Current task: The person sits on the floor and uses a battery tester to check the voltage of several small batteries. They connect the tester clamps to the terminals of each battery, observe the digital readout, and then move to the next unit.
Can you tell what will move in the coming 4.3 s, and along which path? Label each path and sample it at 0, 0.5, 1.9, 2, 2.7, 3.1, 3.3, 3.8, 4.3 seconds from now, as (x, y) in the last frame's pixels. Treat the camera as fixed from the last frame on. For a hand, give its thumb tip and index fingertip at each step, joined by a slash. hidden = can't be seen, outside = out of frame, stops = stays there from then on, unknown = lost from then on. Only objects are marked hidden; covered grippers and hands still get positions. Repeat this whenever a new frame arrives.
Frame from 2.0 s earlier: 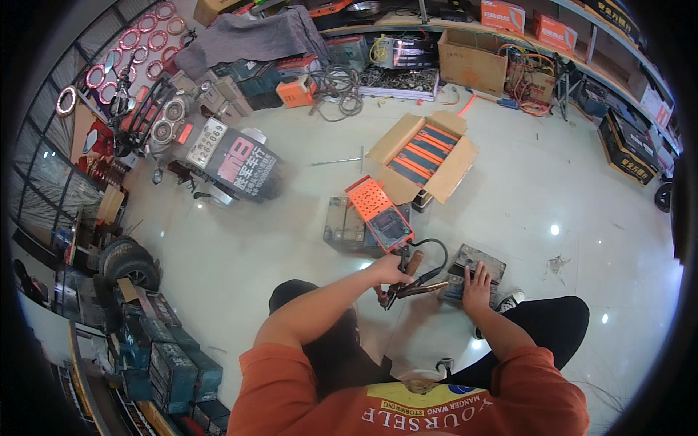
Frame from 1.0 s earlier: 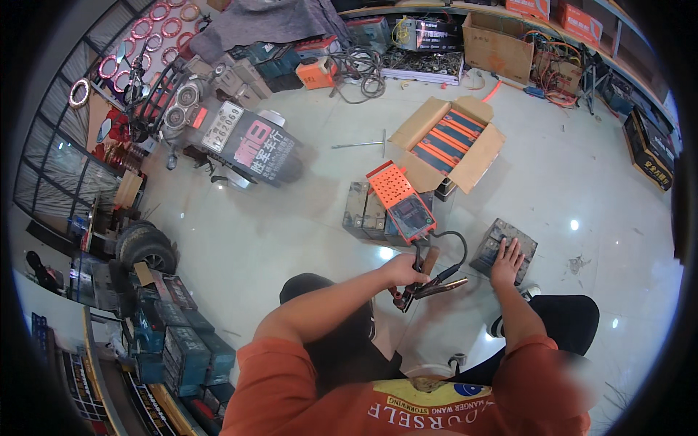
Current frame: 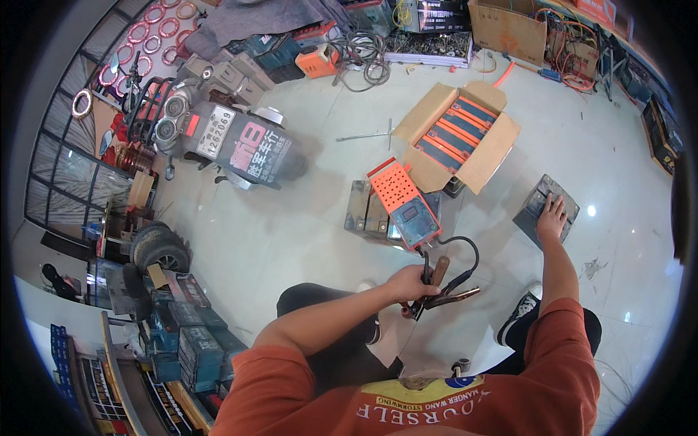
tester clamp with long probe: (449, 294) (456, 291) (438, 294) (440, 296) (454, 288) (462, 289) (466, 287) (460, 290) (462, 291)
tester clamp with red grip: (412, 310) (417, 308) (412, 300) (412, 301) (410, 298) (409, 293) (408, 291) (407, 283) (408, 284)
left hand: (437, 292)/(431, 283) (445, 292)/(436, 282) (442, 281)/(439, 276) (441, 282)/(437, 276) (434, 281)/(437, 273) (433, 283)/(434, 268) (431, 281)/(427, 264) (429, 272)/(428, 257) (431, 272)/(428, 260)
right hand: (546, 220)/(551, 194) (526, 225)/(528, 209) (465, 278)/(471, 275) (466, 278)/(470, 277) (467, 273)/(474, 268) (474, 270)/(479, 269) (478, 271)/(479, 268) (472, 271)/(476, 270) (472, 275)/(475, 273)

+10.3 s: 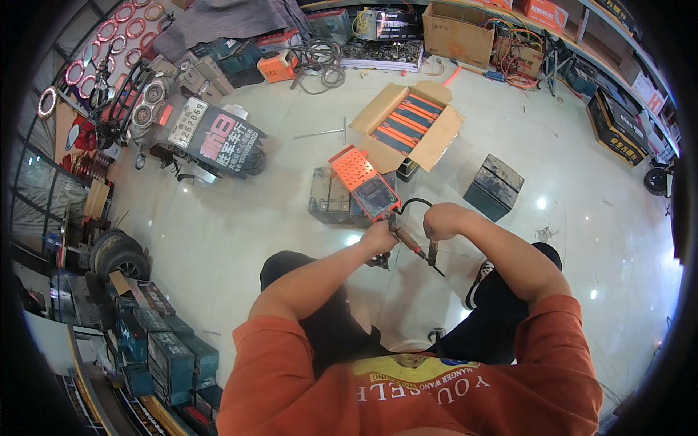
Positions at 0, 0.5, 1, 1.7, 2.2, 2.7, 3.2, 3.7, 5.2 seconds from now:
tester clamp with long probe: (429, 255) (417, 254) (414, 254) (420, 259) (420, 262) (419, 262) (422, 256) (414, 259) (409, 275)
tester clamp with red grip: (378, 261) (375, 266) (370, 268) (366, 265) (368, 265) (365, 266) (361, 266) (339, 253) (369, 262)
left hand: (396, 239)/(393, 232) (396, 242)/(395, 241) (393, 235)/(392, 239) (390, 233)/(386, 236) (391, 236)/(388, 239) (383, 248)/(379, 237) (363, 237)/(366, 234) (346, 223)/(346, 217) (365, 255)/(359, 252)
right hand: (435, 238)/(436, 236) (421, 243)/(419, 237) (417, 245)/(413, 241) (423, 249)/(422, 243) (422, 253)/(421, 246) (426, 257)/(417, 254) (431, 255)/(418, 242) (422, 252)/(420, 249) (400, 252)/(399, 253)

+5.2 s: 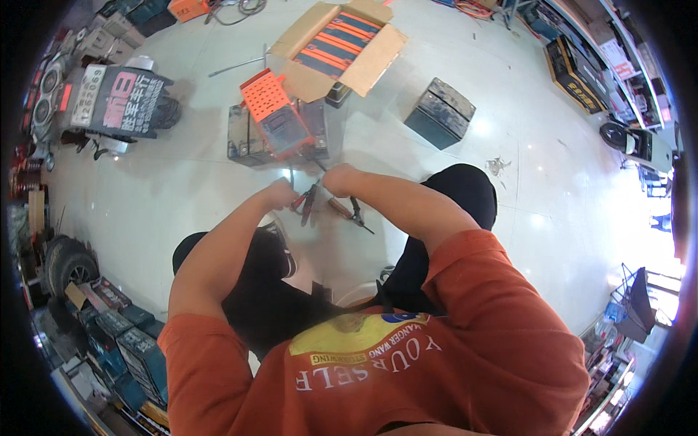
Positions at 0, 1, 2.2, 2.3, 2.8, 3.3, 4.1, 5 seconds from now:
tester clamp with long probe: (352, 214) (342, 225) stops
left hand: (300, 196)/(293, 193) (316, 186)/(313, 178) (303, 203)/(302, 187) (307, 199)/(306, 182) (299, 184)/(296, 168) (297, 197)/(295, 180) (294, 189)/(292, 176) (275, 230)/(275, 216)
right hand: (339, 189)/(337, 189) (303, 190)/(296, 189) (305, 201)/(289, 194) (312, 196)/(296, 190) (304, 168)/(286, 158) (302, 175)/(284, 170) (299, 179)/(282, 173) (286, 212)/(272, 209)

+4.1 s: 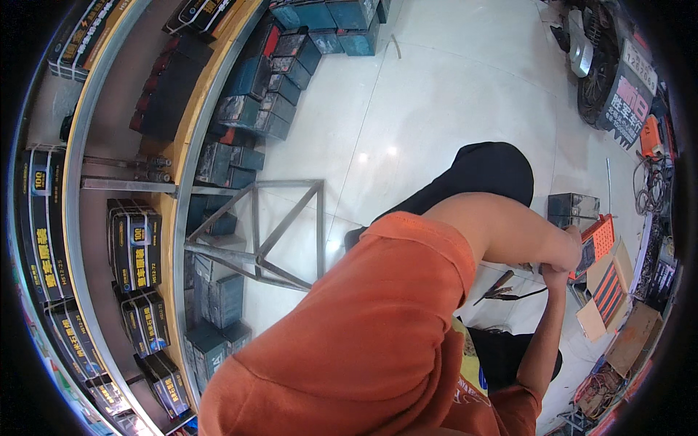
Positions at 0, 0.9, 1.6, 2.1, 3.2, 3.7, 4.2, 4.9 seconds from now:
metal stool frame: (260, 237) (260, 237) (260, 237) (260, 237) (265, 278) stops
left hand: (551, 264)/(557, 260) (534, 246)/(539, 244) (490, 219)/(492, 206) (276, 254)/(268, 251) (295, 317)/(295, 314) (249, 321)/(251, 322) (231, 272)/(221, 254) (229, 294)/(219, 278)
right hand: (543, 255)/(552, 242) (526, 241)/(530, 228) (529, 229)/(528, 228) (528, 220)/(527, 218) (519, 209)/(518, 208) (512, 208)/(510, 208) (513, 213)/(511, 213) (515, 218)/(513, 219)

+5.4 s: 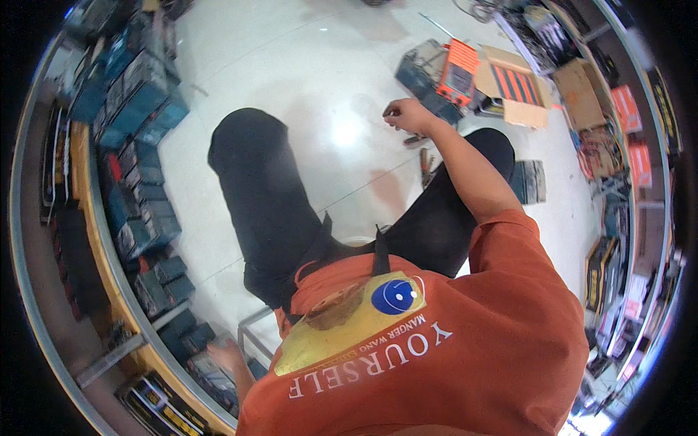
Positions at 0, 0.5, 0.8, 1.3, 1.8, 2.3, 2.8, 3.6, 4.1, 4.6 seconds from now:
dusty teal battery: (132, 238) (132, 238) (132, 238) (132, 238) (132, 238) (132, 238) (132, 238) (134, 238) (138, 237) (173, 235)
left hand: (226, 339)/(208, 342) (244, 218)/(224, 209) (229, 221)/(214, 217) (216, 262)/(202, 262) (166, 282)/(155, 283) (132, 162)/(116, 160) (109, 219)/(101, 215) (98, 239)/(91, 240) (104, 222)/(98, 222) (110, 219)/(102, 217)
right hand: (386, 121)/(387, 118) (487, 133)/(487, 135) (527, 107)/(527, 109) (362, 74)/(359, 69) (252, 103)/(250, 102) (220, 158)/(221, 153) (199, 219)/(190, 206) (149, 239)/(130, 215) (155, 240)/(136, 212) (192, 229)/(174, 206)

